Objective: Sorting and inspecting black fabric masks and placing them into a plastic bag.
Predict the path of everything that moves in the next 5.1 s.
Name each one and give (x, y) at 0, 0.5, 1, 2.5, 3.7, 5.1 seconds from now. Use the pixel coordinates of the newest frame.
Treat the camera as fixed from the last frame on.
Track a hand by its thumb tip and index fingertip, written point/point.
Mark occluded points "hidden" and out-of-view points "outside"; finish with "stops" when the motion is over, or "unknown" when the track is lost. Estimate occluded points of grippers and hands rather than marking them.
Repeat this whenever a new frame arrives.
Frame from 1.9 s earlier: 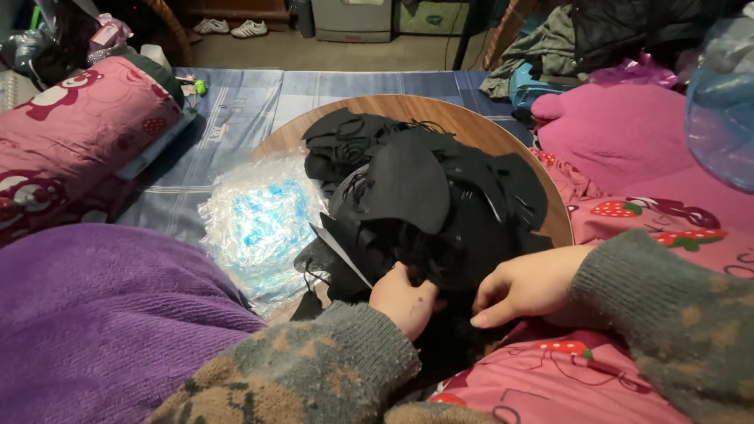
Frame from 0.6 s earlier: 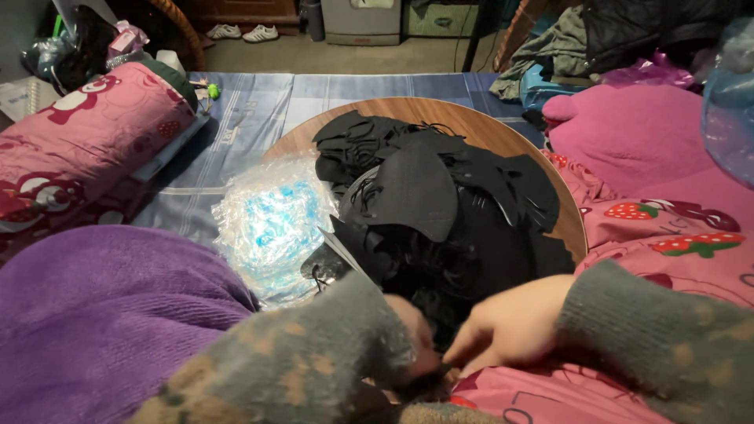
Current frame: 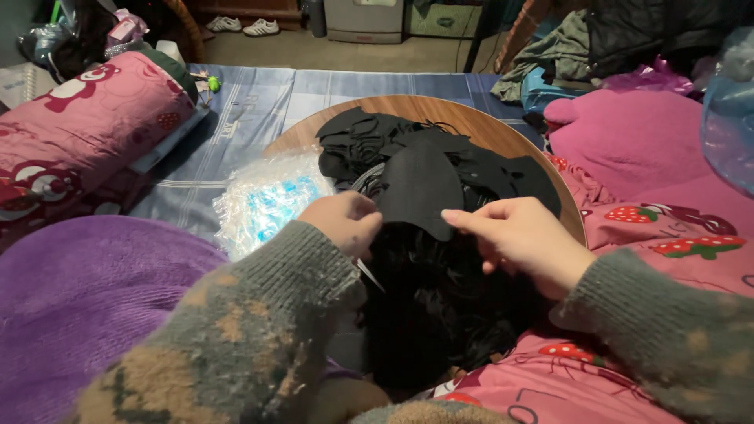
stack of black fabric masks: (421, 188) (426, 183) (422, 180) (361, 146) (405, 220) (415, 209)
black fabric mask: hidden hidden hidden (451, 213) (436, 208) (435, 197)
left hand: (387, 219)/(378, 212) (386, 218)/(384, 207) (391, 227)/(389, 215) (338, 143)/(349, 140) (411, 201)/(418, 212) (381, 155)/(436, 172)
right hand: (450, 219)/(463, 236) (470, 190)/(485, 197) (449, 213)/(467, 220) (436, 247)/(453, 191) (441, 205)/(445, 203) (458, 169)/(452, 150)

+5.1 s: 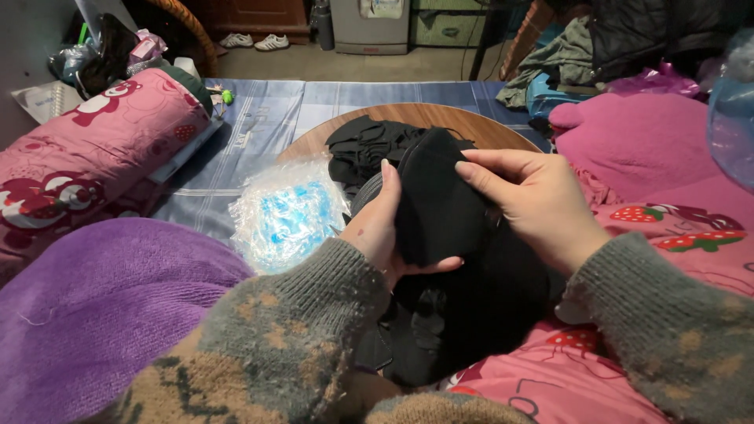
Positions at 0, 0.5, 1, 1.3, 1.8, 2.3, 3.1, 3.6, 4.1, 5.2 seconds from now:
stack of black fabric masks: (422, 210) (436, 207) (423, 190) (400, 178) (403, 179) (408, 185) (397, 185) (423, 202) (441, 207) (440, 206)
black fabric mask: hidden hidden hidden (506, 190) (513, 192) (543, 119) (444, 183) (447, 198) (450, 201) hidden
left hand: (389, 158)/(441, 175) (411, 167)/(437, 179) (413, 173)/(425, 179) (383, 164)/(386, 170) (377, 165)/(384, 173) (383, 169)/(393, 177) (396, 170)/(394, 176) (394, 149)/(424, 177) (401, 152)/(433, 182) (447, 199)/(445, 207)
right hand: (462, 171)/(457, 154) (455, 179)/(453, 164) (438, 205)/(448, 195) (485, 174)/(491, 167) (495, 209)/(528, 201) (559, 133)/(571, 132) (462, 179)/(474, 182) (462, 160)/(462, 155) (457, 164)/(460, 159) (451, 170)/(456, 165)

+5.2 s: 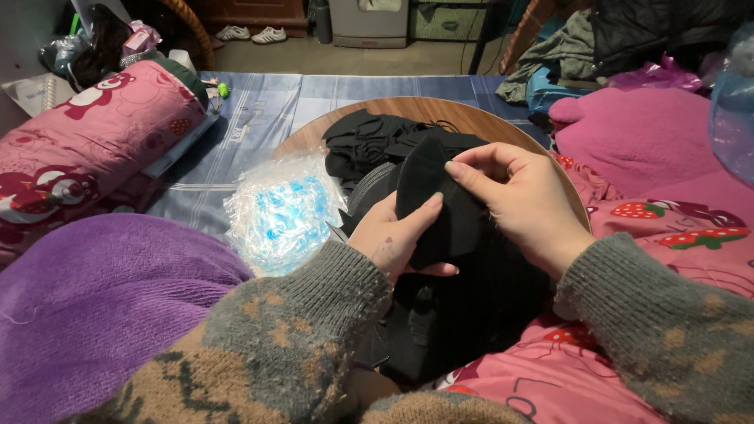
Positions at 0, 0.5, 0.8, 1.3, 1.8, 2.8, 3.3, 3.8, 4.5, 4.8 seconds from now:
stack of black fabric masks: (438, 203) (434, 203) (409, 180) (410, 181) (413, 186) (406, 175) (428, 210) (443, 207) (436, 208) (443, 212)
black fabric mask: hidden hidden hidden (510, 185) (511, 152) (449, 197) (446, 200) (445, 203) hidden hidden
left hand: (445, 195)/(444, 203) (439, 189)/(444, 206) (389, 170)/(399, 180) (391, 171)/(403, 183) (394, 172)/(407, 185) (407, 165)/(435, 184) (393, 158)/(458, 187) (443, 185)/(452, 202) (434, 186)/(439, 207) (449, 200)/(446, 228)
right hand: (450, 165)/(455, 160) (445, 172)/(456, 164) (462, 189)/(470, 186) (487, 205)/(526, 196) (497, 178)/(521, 167) (463, 161)/(453, 142) (456, 164)/(456, 155) (451, 169)/(450, 161) (439, 178)/(437, 160) (428, 187)/(416, 162)

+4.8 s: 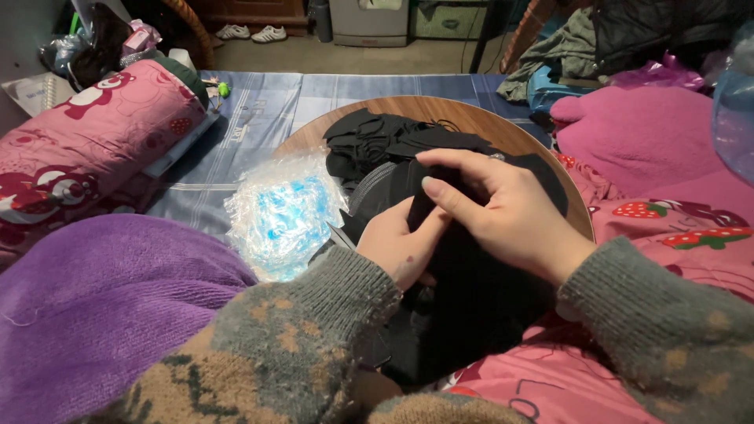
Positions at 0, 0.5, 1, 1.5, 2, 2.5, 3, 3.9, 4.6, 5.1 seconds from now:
stack of black fabric masks: (445, 212) (449, 199) (416, 172) (278, 132) (282, 137) (281, 137) (370, 156) (411, 177) (419, 191) (438, 193)
black fabric mask: hidden hidden hidden (365, 267) (358, 261) (384, 219) (418, 150) (449, 183) (439, 188) (442, 189)
left hand: (452, 200)/(449, 228) (453, 206)/(447, 238) (405, 167)/(413, 192) (264, 129)/(269, 160) (266, 137)/(294, 149) (268, 132)/(277, 162) (384, 140)/(376, 166) (443, 183)/(442, 205) (384, 140)/(452, 182) (435, 172)/(439, 203)
right hand: (431, 187)/(418, 162) (439, 199)/(445, 124) (464, 174)/(465, 158) (383, 273)/(370, 264) (376, 300)/(357, 277) (393, 249)/(407, 244) (446, 184)/(462, 164) (462, 158)/(473, 147) (452, 156)/(453, 146) (451, 158)/(451, 152)

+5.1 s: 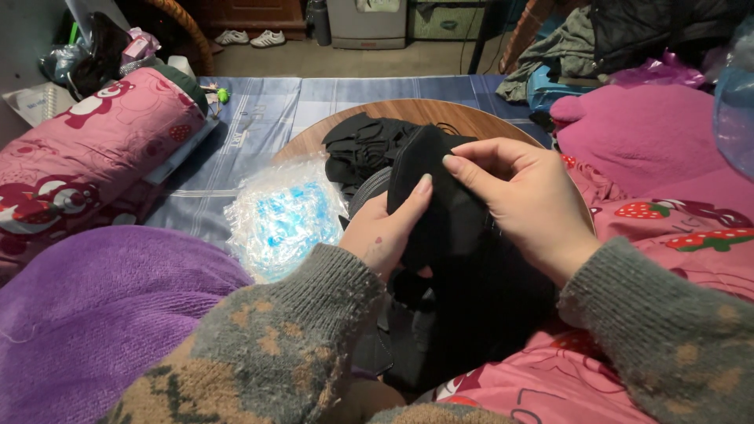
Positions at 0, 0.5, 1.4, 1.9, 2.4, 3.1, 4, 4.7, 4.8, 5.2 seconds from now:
stack of black fabric masks: (436, 198) (431, 190) (376, 126) (306, 122) (323, 131) (401, 189) (428, 211) stops
black fabric mask: hidden hidden (425, 221) (425, 221) (422, 209) (456, 172) (444, 203) (444, 208) (444, 211) (445, 219)
left hand: (432, 178)/(437, 209) (441, 188)/(438, 210) (360, 120)/(363, 168) (292, 113)/(310, 132) (308, 124)/(317, 140) (414, 163)/(442, 183) (384, 156)/(447, 179) (376, 160)/(422, 192) (375, 158)/(423, 194) (375, 164)/(422, 201)
right hand: (448, 163)/(449, 157) (453, 166)/(446, 148) (457, 153)/(468, 150) (427, 228)/(426, 183) (444, 193)/(448, 182) (476, 131)/(474, 125) (439, 167)/(449, 170) stops

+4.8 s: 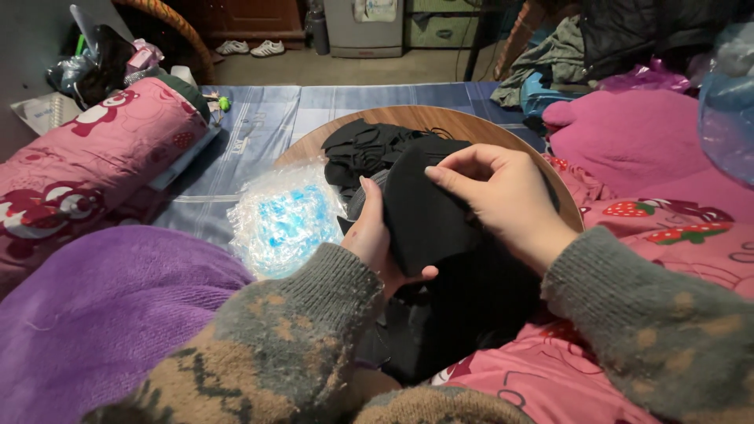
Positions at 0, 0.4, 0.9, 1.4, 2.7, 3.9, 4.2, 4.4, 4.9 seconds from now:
stack of black fabric masks: (422, 214) (421, 218) (427, 215) (432, 218) (354, 171) (364, 179) (387, 182) (407, 194) (411, 210)
black fabric mask: hidden hidden hidden hidden (436, 206) (455, 159) (546, 79) (461, 136) (429, 201)
left hand: (369, 164)/(416, 198) (370, 170)/(415, 205) (366, 158)/(419, 199) (442, 192)/(434, 208) (341, 154)/(339, 177) (365, 155)/(365, 179) (375, 167)/(388, 177) (372, 158)/(410, 179) (368, 157)/(436, 182)
right hand: (432, 171)/(438, 165) (433, 174)/(438, 170) (435, 174)/(440, 167) (439, 178)/(435, 173) (426, 232)/(428, 188) (479, 145)/(490, 140) (599, 56)/(616, 63) (486, 114)/(494, 100) (429, 174)/(435, 162)

